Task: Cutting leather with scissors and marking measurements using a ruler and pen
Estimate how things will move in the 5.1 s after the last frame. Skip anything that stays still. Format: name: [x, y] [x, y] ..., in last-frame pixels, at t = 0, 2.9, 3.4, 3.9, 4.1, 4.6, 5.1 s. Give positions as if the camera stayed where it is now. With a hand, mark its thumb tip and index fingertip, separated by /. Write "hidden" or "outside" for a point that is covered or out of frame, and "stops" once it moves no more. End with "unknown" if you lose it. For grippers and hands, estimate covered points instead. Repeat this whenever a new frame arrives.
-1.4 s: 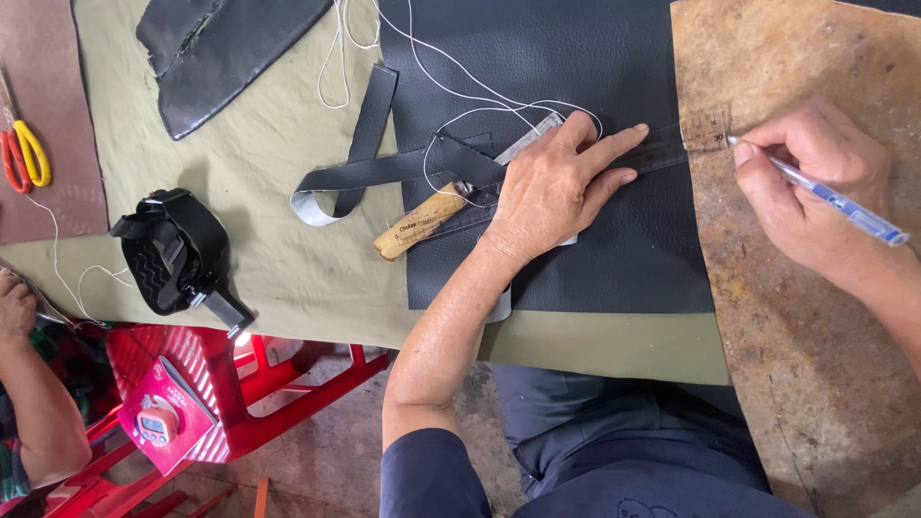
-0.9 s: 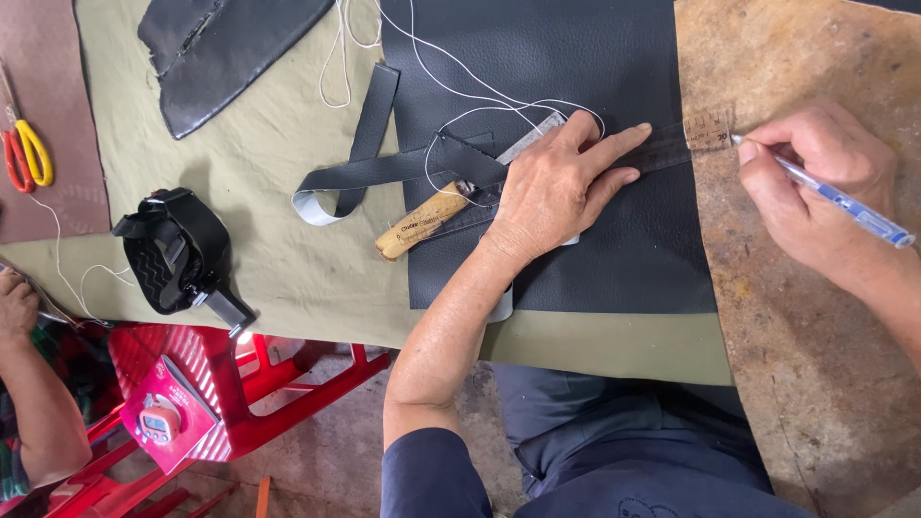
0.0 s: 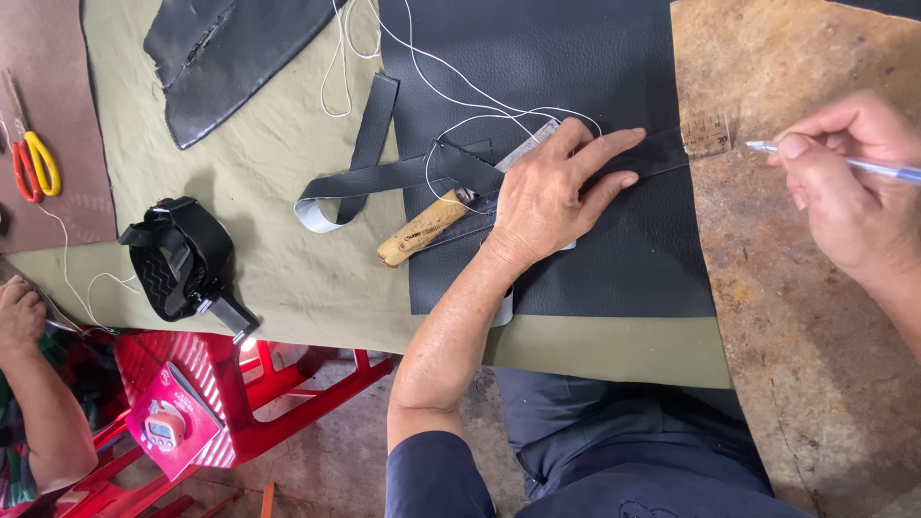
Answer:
blue and white pen: [842, 161] hidden hidden [861, 242] [850, 248] [829, 268] [829, 270]
clear plastic ruler: [583, 180] [571, 371] [574, 301] [577, 294] stops
large tan pattern template: [813, 262] hidden [825, 342] stops
left hand: [630, 172]/[635, 132] [628, 357]/[616, 327] [633, 286]/[634, 255] [636, 281]/[634, 251] stops

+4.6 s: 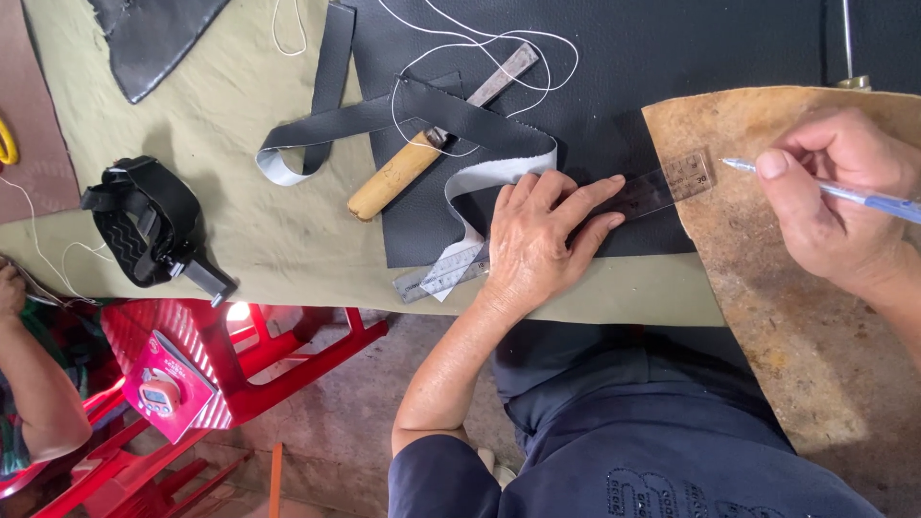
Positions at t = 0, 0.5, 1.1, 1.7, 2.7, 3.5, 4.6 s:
blue and white pen: [830, 189] [829, 192] [829, 190] [818, 204] [805, 226] [805, 224] [870, 186]
clear plastic ruler: [554, 229] [557, 230] [553, 228] [552, 229] [550, 231] [550, 231] [513, 202]
left hand: [618, 213]/[616, 179] [614, 214]/[615, 180] [606, 211]/[609, 183] [607, 208]/[609, 183] [607, 210]/[608, 184] [608, 212]/[609, 185] [537, 162]/[538, 147]
right hand: [766, 151]/[783, 156] [763, 151]/[783, 162] [759, 150]/[779, 162] [734, 151]/[750, 169] [726, 167]/[749, 193] [723, 162]/[747, 193] [784, 131]/[785, 149]

